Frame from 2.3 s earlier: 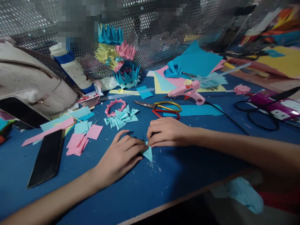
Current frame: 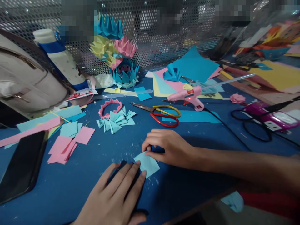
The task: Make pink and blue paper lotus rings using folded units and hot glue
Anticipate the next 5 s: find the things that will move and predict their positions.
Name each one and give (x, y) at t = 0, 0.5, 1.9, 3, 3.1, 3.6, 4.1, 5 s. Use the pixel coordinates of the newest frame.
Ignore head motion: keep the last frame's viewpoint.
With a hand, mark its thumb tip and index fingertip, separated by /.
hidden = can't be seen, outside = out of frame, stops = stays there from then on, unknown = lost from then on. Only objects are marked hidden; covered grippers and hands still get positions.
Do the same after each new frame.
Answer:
light blue folded paper unit: (148, 164) (147, 164) (147, 167) (147, 168) (146, 169) (145, 165) (140, 164) (145, 156)
left hand: (150, 214)/(147, 176) (145, 208)/(142, 169) (148, 222)/(143, 176) (141, 160)/(137, 159) (139, 158)/(139, 156) (136, 166)/(140, 164) (133, 168)/(137, 165) (130, 173)/(144, 163)
right hand: (147, 152)/(146, 153) (148, 152)/(146, 154) (146, 165)/(137, 158) (146, 159)/(148, 156) (147, 158)/(148, 158) (149, 161)/(150, 156) (144, 176)/(147, 166) (149, 154)/(147, 154)

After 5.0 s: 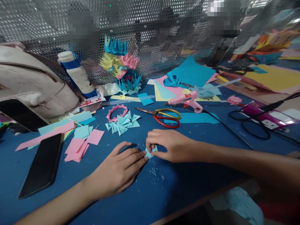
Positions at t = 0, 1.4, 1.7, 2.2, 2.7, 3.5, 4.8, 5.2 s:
light blue folded paper unit: (150, 153) (148, 148) (147, 147) (148, 150) (148, 152) (149, 155) (147, 157) (146, 156)
left hand: (138, 169)/(150, 160) (140, 180)/(150, 161) (140, 180)/(152, 162) (136, 174)/(151, 162) (137, 168)/(148, 156) (139, 168)/(148, 155) (143, 178)/(148, 162) (138, 168)/(145, 159)
right hand: (154, 152)/(152, 152) (152, 149)/(154, 148) (151, 147)/(151, 145) (150, 149)/(152, 149) (148, 149)/(151, 144) (153, 149)/(154, 149) (155, 150)/(153, 149) (154, 152)/(153, 156)

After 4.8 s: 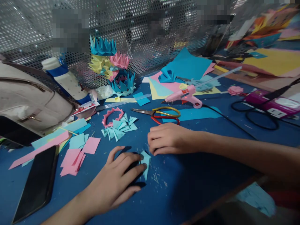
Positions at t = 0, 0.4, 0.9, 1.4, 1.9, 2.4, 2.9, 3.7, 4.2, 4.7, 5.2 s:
light blue folded paper unit: (146, 163) (145, 163) (145, 165) (147, 167) (146, 167) (144, 167) (144, 167) (145, 166) (145, 164) (146, 167) (145, 173)
left hand: (143, 189)/(148, 168) (136, 178)/(144, 166) (135, 176)/(142, 165) (141, 183)/(144, 167) (142, 185)/(148, 167) (135, 176)/(141, 169) (137, 182)/(141, 171) (139, 187)/(144, 172) (144, 200)/(148, 174) (147, 211)/(151, 176) (144, 208)/(152, 187)
right hand: (154, 155)/(152, 154) (154, 158)/(153, 161) (156, 157)/(154, 160) (156, 158)/(154, 162) (149, 159)/(149, 158) (150, 159)/(146, 161) (151, 160)/(143, 163) (149, 159)/(148, 161) (148, 163)/(147, 156) (148, 163)/(145, 158) (146, 167)/(143, 159)

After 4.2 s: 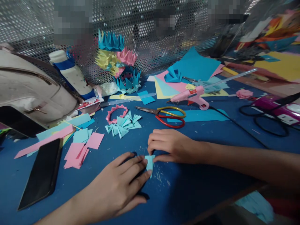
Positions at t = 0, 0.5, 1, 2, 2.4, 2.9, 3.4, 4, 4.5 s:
light blue folded paper unit: (150, 163) (149, 162) (148, 164) (141, 147) (143, 141) (146, 145) stops
pink paper lotus ring: (117, 114) (117, 114) (117, 114) (117, 114) (118, 112) (115, 107) (142, 133) (142, 149) (148, 129)
left hand: (147, 198)/(152, 173) (150, 209)/(155, 175) (148, 205)/(155, 186) (144, 157)/(149, 172) (118, 119)/(119, 117) (112, 116)/(114, 116) (144, 153)/(139, 131) (141, 167)/(140, 165) (129, 136)/(130, 122)
right hand: (152, 162)/(151, 155) (151, 162)/(149, 156) (150, 166)/(147, 158) (134, 150)/(146, 154) (140, 140)/(150, 145) (147, 136)/(143, 137) (144, 154)/(142, 137) (159, 165)/(157, 162) (166, 147)/(160, 145)

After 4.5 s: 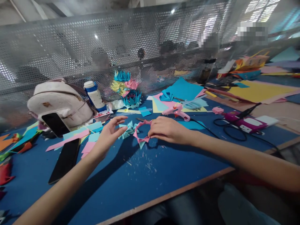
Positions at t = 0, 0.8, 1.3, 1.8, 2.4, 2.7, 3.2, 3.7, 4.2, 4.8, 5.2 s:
pink paper lotus ring: (143, 131) (126, 138) (125, 135) (112, 133) (120, 137) (121, 138) (121, 138) (121, 138) (121, 137) (118, 135) (116, 136)
pink hot glue gun: (176, 111) (176, 111) (174, 107) (156, 119) (147, 131) (147, 131) (146, 131) (146, 132) (146, 131) (147, 134) (156, 112)
left hand: (130, 128)/(130, 122) (126, 150)/(123, 151) (125, 145)/(125, 146) (120, 140)/(120, 143) (121, 142)/(123, 145) (123, 145)/(125, 145) (123, 144)/(127, 143) (123, 144)/(126, 144) (123, 143)/(126, 144) (121, 141)/(122, 144) (120, 141)/(122, 144)
right hand: (151, 137)/(148, 138) (182, 118)/(186, 118) (174, 111)/(177, 113) (154, 127)/(155, 126) (146, 139)/(146, 139) (146, 139)/(148, 141) (146, 139)/(142, 137) (145, 139)/(143, 138) (146, 139)/(144, 138) (147, 140)/(149, 140) (155, 120)/(158, 122)

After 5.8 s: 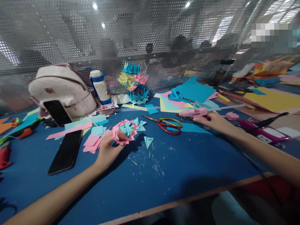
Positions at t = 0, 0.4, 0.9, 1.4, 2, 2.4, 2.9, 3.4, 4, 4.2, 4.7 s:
light blue folded paper unit: (148, 141) (148, 141) (148, 141) (149, 144) (150, 144) (152, 144) (156, 147) (158, 149) (146, 140) (145, 139) (148, 139)
right hand: (193, 117)/(197, 121) (204, 121)/(206, 119) (147, 135)/(144, 134) (149, 141)/(149, 141) (151, 142)/(149, 143) (150, 142)/(149, 142) (152, 146)/(154, 144) (157, 148)/(155, 148) (144, 138)/(142, 134) stops

